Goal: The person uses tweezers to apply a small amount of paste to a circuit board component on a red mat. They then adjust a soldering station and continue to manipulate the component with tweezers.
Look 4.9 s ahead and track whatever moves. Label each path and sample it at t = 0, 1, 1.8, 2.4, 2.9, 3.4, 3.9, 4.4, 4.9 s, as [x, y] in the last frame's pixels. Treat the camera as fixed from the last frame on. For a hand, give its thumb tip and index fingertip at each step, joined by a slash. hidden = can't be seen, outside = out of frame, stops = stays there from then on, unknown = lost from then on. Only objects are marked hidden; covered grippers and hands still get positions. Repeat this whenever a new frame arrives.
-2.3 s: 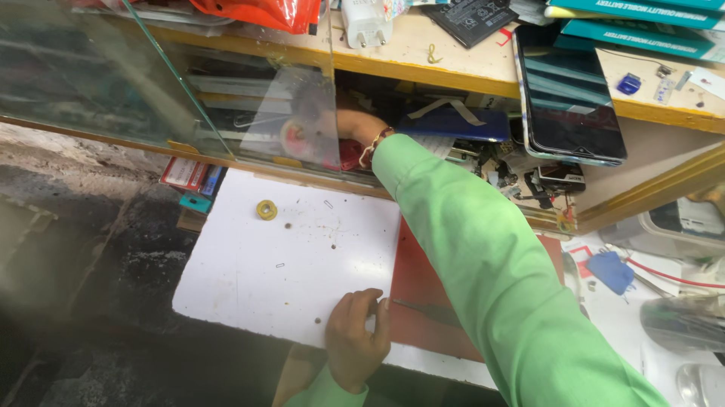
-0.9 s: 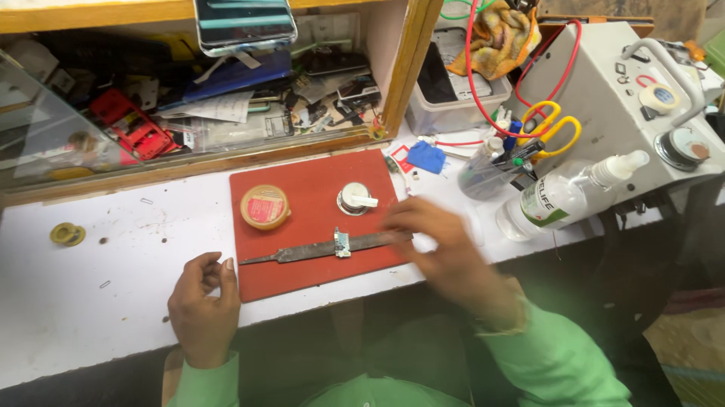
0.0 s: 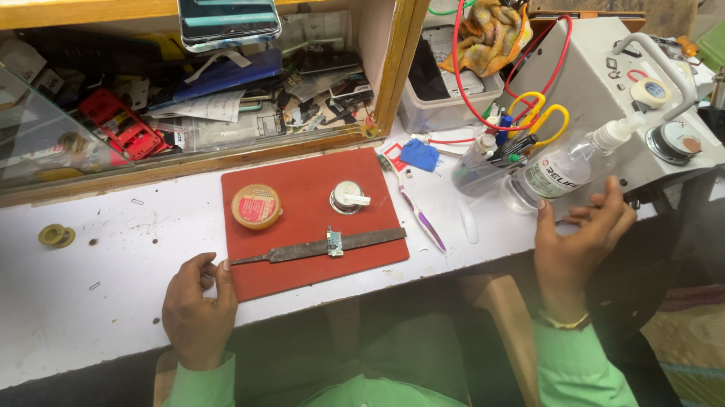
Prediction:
clear tool holder cup: [483, 167] [474, 180] stops
left hand: [225, 263]/[212, 259] [223, 262]/[209, 257] [223, 261]/[208, 255] [224, 263]/[210, 257] [225, 263]/[211, 257] [224, 265]/[211, 259] [224, 266]/[209, 261] [222, 268]/[208, 261] [313, 311]/[288, 281]
right hand: [539, 204]/[607, 178] [479, 209]/[483, 199] [504, 176]/[502, 165] [493, 139]/[493, 134] [490, 151]/[485, 137] [491, 154]/[482, 147] [489, 155]/[484, 144] [496, 151]/[494, 140] [535, 203]/[527, 187]

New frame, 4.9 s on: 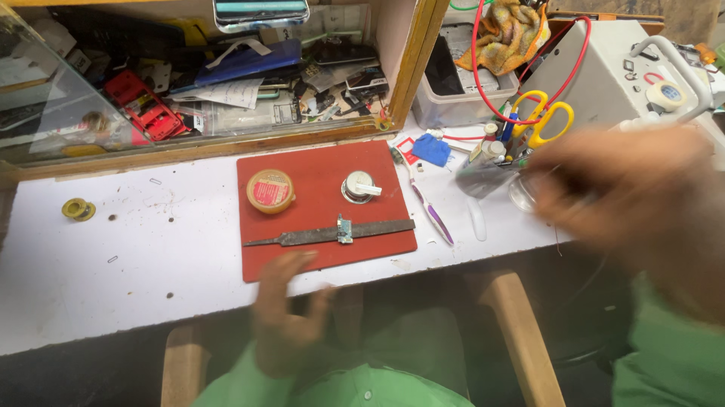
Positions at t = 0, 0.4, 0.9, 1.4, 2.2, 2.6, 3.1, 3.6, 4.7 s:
curved metal tweezers: hidden hidden [177, 248] [177, 246] [185, 247] [188, 248] [193, 246] [192, 248] [379, 274]
purple and white toothbrush: [423, 198] [423, 198] [430, 182] [695, 22] [534, 114] stops
left hand: [327, 287]/[305, 255] [342, 292]/[353, 302] [206, 242]/[225, 247] [202, 243]/[222, 248] [209, 242]/[228, 247] [213, 242]/[231, 247] [218, 242]/[234, 247] [218, 245]/[234, 250] [380, 291]/[391, 280]
right hand: [551, 182]/[543, 167] [401, 245]/[401, 226] [444, 199]/[453, 192] [663, 55]/[666, 45] [574, 98]/[623, 63] [412, 183]/[398, 158] [446, 209]/[430, 198] [437, 252]/[442, 213] [392, 281]/[383, 258]

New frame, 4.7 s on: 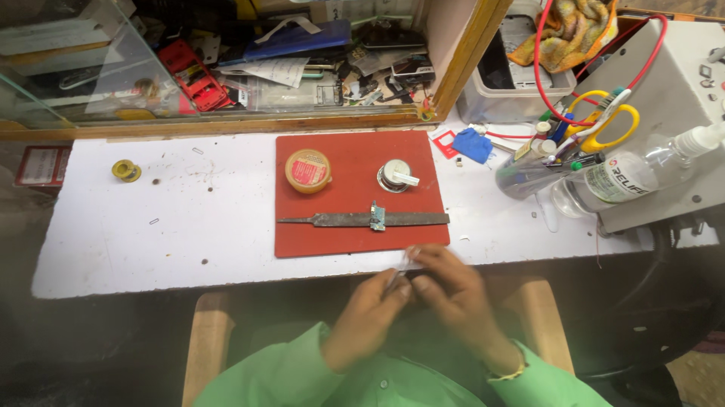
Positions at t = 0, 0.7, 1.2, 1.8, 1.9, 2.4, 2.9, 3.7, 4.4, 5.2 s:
round amber paste jar: [308, 172] [308, 172] [309, 172] [364, 220] [359, 220] [333, 201] [334, 202] [341, 207] [344, 213] [248, 169]
round jar lid with red label: [307, 170] [307, 170] [309, 168] [376, 220] [372, 220] [460, 176] [467, 183] stops
curved metal tweezers: [404, 271] [473, 201] [461, 195] [382, 243] [379, 244] [477, 197] [490, 182] [422, 209] [395, 220] [445, 229]
left hand: [404, 288]/[415, 279] [336, 198]/[284, 141] [332, 184]/[289, 140] [374, 246]/[356, 192] [371, 246]/[350, 193] [327, 224]/[322, 176] [317, 214]/[330, 172] [334, 220]/[339, 178] [339, 226]/[342, 179] [261, 178]/[223, 159]
right hand: [418, 281]/[410, 256] [467, 209]/[459, 195] [462, 204]/[459, 187] [355, 253]/[380, 185] [354, 248]/[372, 183] [443, 194]/[465, 159] [480, 191]/[487, 168] [417, 216]/[414, 204] [382, 220]/[385, 206] [433, 233]/[442, 221]

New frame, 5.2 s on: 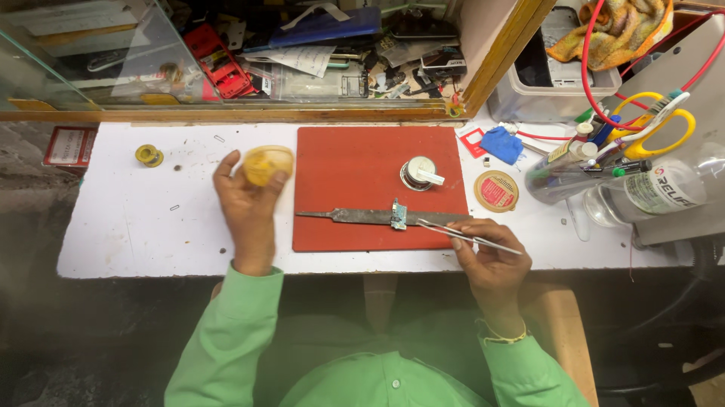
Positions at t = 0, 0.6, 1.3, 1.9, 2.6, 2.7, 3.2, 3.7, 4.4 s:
round amber paste jar: [267, 166] [253, 189] stops
curved metal tweezers: [469, 237] [452, 247] [441, 248] [451, 246] [472, 236] [472, 235] [454, 223] [447, 219] [448, 221]
small blue circuit board: [399, 215] [399, 215] [399, 215] [399, 216] [400, 212] [398, 215] [385, 203] stops
left hand: [280, 175]/[243, 154] [321, 196]/[301, 177] [389, 237]/[393, 223] [389, 237]/[391, 227] [400, 223]/[395, 200] [397, 216]/[390, 202] [381, 201]/[377, 189] stops
right hand: [456, 241]/[466, 230] [436, 244]/[438, 233] [430, 244]/[432, 234] [440, 245]/[442, 237] [470, 235]/[467, 229] [471, 235]/[469, 228] [449, 223]/[448, 213] stops

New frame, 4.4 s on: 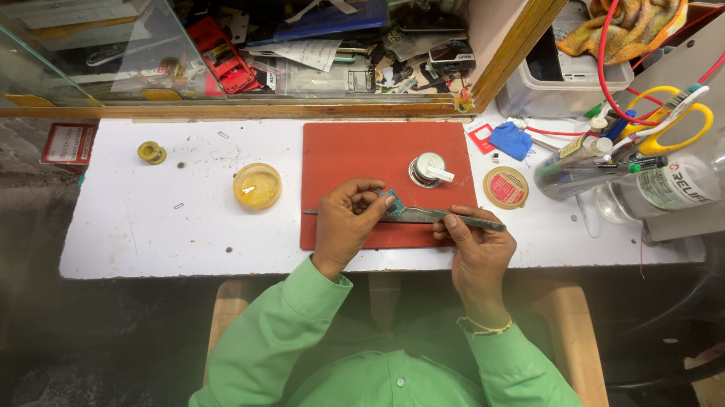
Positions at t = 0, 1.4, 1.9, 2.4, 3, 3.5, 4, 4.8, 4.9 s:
left hand: [388, 198]/[385, 185] [388, 199]/[386, 186] [388, 197]/[385, 186] [388, 198]/[385, 185] [388, 198]/[385, 185] [388, 197]/[386, 186] [387, 198]/[377, 171] [381, 194]/[382, 176] [380, 193]/[382, 177]
right hand: [452, 219]/[455, 209] [449, 221]/[452, 211] [451, 222]/[455, 213] [446, 224]/[449, 213] [452, 223]/[456, 213] [456, 218]/[458, 209] [468, 215]/[470, 214] [450, 221]/[452, 208] [448, 224]/[452, 211]

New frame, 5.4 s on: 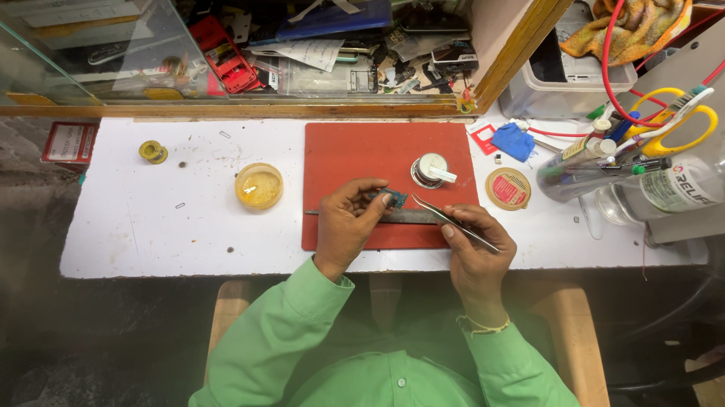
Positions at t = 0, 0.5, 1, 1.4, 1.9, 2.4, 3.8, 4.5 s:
left hand: [386, 198]/[387, 182] [386, 200]/[388, 184] [386, 199]/[386, 187] [385, 198]/[379, 193] [388, 200]/[379, 198] stops
right hand: [448, 228]/[455, 215] [442, 231]/[448, 224] [442, 229]/[449, 221] [439, 226]/[445, 211] [435, 227]/[441, 213] stops

